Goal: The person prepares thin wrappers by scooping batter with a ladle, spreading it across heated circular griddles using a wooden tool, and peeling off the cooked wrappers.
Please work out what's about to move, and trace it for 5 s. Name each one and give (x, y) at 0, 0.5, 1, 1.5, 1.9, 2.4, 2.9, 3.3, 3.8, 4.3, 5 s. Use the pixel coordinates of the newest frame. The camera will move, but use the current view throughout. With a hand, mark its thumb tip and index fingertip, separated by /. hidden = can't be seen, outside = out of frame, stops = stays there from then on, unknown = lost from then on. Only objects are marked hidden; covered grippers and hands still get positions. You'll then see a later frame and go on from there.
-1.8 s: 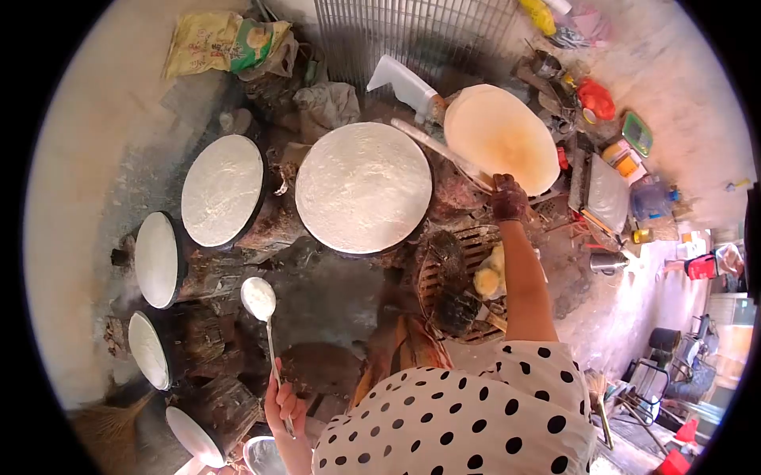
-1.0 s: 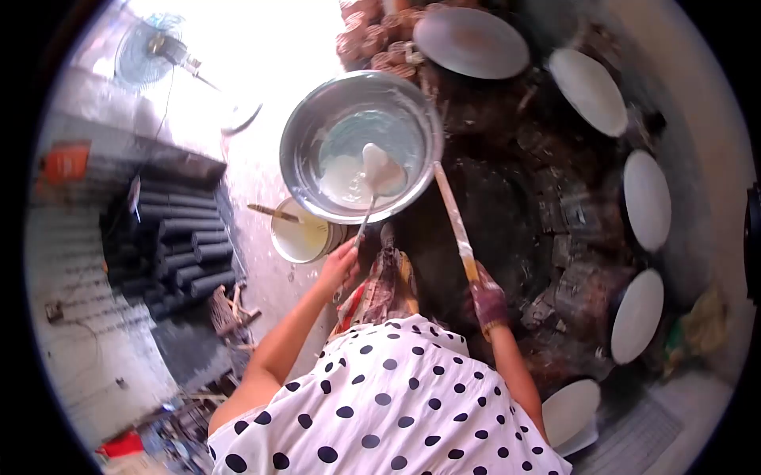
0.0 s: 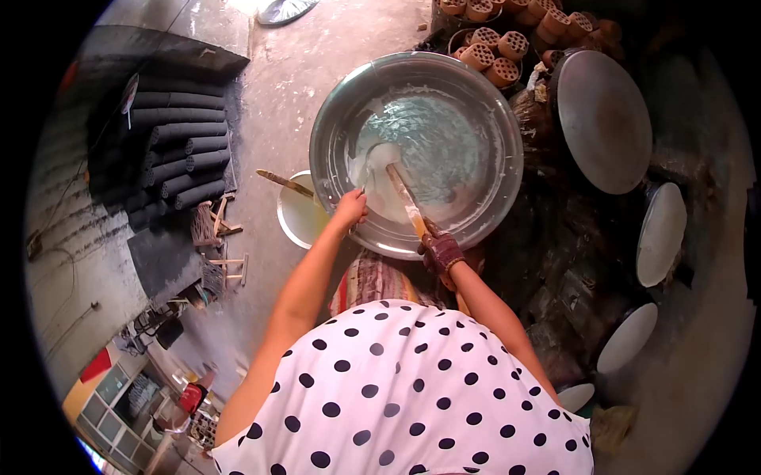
metal ladle: (367, 178) (362, 260) (359, 288) (301, 302) (322, 288) (348, 255) (503, 182) (663, 151) (669, 143) (659, 74) (453, 185)
long wooden spreader: (408, 203) (455, 232) (484, 224) (513, 221) (478, 193) (481, 193) (551, 193) (675, 221) (662, 195) (650, 174) (634, 136)
left hand: (363, 195)/(364, 192) (374, 335)/(376, 303) (355, 329)/(361, 306) (334, 382)/(340, 348) (319, 344)/(332, 318) (332, 307)/(350, 288) (475, 227)/(486, 214) (643, 170)/(646, 168) (655, 164)/(653, 160) (639, 118)/(641, 97) (454, 226)/(456, 226)
right hand: (425, 237)/(424, 220) (514, 269)/(500, 242) (547, 266)/(532, 231) (584, 277)/(575, 243) (558, 257)/(540, 227) (532, 247)/(527, 218) (572, 253)/(583, 236) (654, 276)/(666, 268) (651, 241)/(657, 231) (631, 201)/(634, 195) (624, 162)/(624, 158)

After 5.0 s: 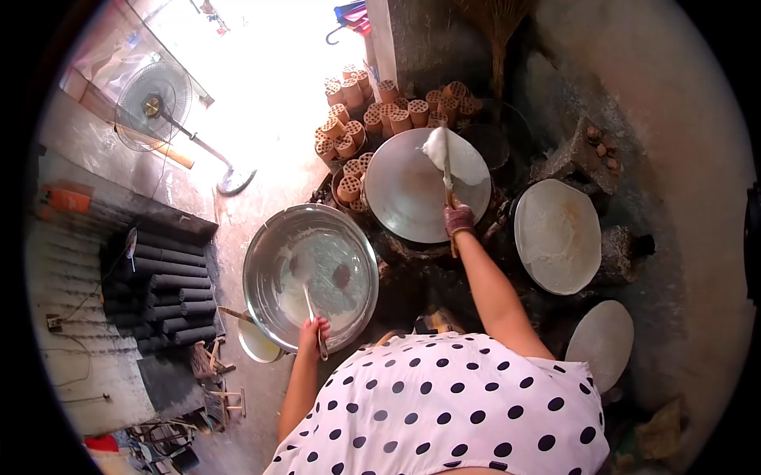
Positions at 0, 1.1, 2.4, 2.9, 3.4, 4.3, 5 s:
metal ladle: (306, 290) (295, 326) (306, 351) (312, 351) (307, 338) (287, 338) (299, 318)
long wooden spreader: (448, 178) (445, 174) (441, 180) (431, 176) (438, 210) (386, 227) (460, 226)
left hand: (316, 317)/(319, 317) (310, 345)/(317, 349) (323, 364)/(331, 367) (332, 367)/(338, 371) (329, 360)/(334, 364) (299, 366)/(306, 365) (310, 348)/(316, 347)
right hand: (448, 206)/(454, 201) (461, 198)/(460, 189) (467, 198)/(463, 184) (462, 188)/(456, 177) (480, 218)/(471, 205) (392, 261)/(390, 265) (465, 265)/(463, 271)

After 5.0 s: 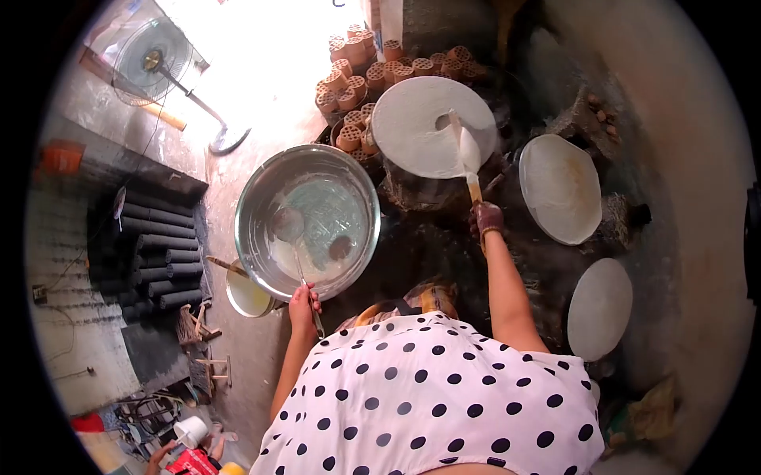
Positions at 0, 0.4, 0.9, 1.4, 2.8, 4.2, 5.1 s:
metal ladle: (296, 252) (333, 226) (360, 203) (382, 197) (402, 154) (409, 240) (398, 259)
long wooden spreader: (467, 164) (472, 171) (483, 148) (448, 136) (439, 178) (597, 199) (602, 294)
thin round wrapper with a golden patch: (560, 189) (560, 189) (560, 189) (560, 189) (560, 189) (560, 189) (556, 264)
left hand: (306, 285)/(312, 285) (342, 261)/(349, 261) (367, 244)/(369, 237) (382, 240)/(382, 230) (392, 183)/(401, 178) (367, 305)/(382, 286) (356, 295)/(384, 287)
right hand: (471, 203)/(469, 209) (477, 213)/(479, 216) (491, 183)/(492, 190) (467, 171)/(468, 165) (470, 208)/(468, 200) (611, 257)/(621, 254) (632, 270)/(630, 271)

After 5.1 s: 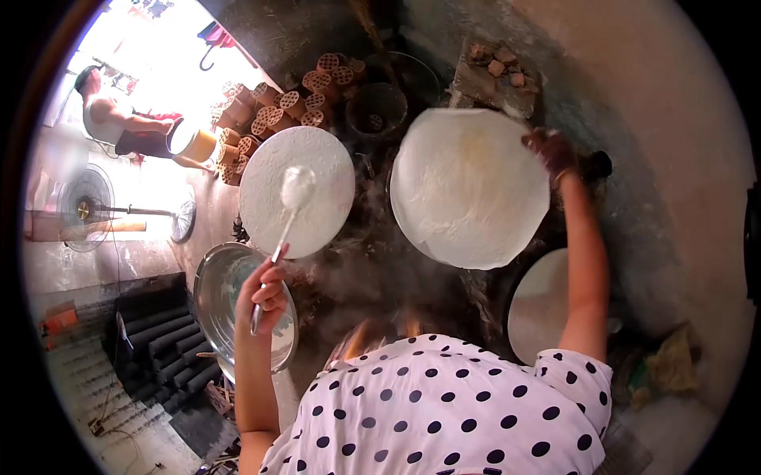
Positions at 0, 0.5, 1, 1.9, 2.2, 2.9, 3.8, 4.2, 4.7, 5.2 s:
metal ladle: (289, 222) (351, 189) (541, 290) (596, 387) (564, 329) (483, 115) (404, 61) (374, 102) (375, 135) (382, 146)
long wooden spreader: (522, 181) (550, 224) outside outside (594, 409) (510, 154) (483, 148) (479, 142) (472, 130) (472, 121)
thin round wrapper with a golden patch: (470, 188) (471, 201) outside outside outside outside outside hidden hidden hidden
left hand: (270, 266)/(290, 251) (323, 214)/(339, 209) (512, 282)/(520, 292) (586, 390)/(581, 391) (541, 336)/(548, 338) (474, 118)/(468, 120) (397, 83)/(395, 73) (365, 126)/(369, 124) (371, 166)/(375, 167) (384, 179)/(386, 177)
right hand: (525, 136)/(529, 142) (499, 254)/(498, 262) outside outside (566, 437)/(558, 431) (521, 198)/(527, 185) (469, 175)/(475, 179) (471, 163)/(477, 163) (471, 154)/(476, 154) (475, 144)/(479, 145)

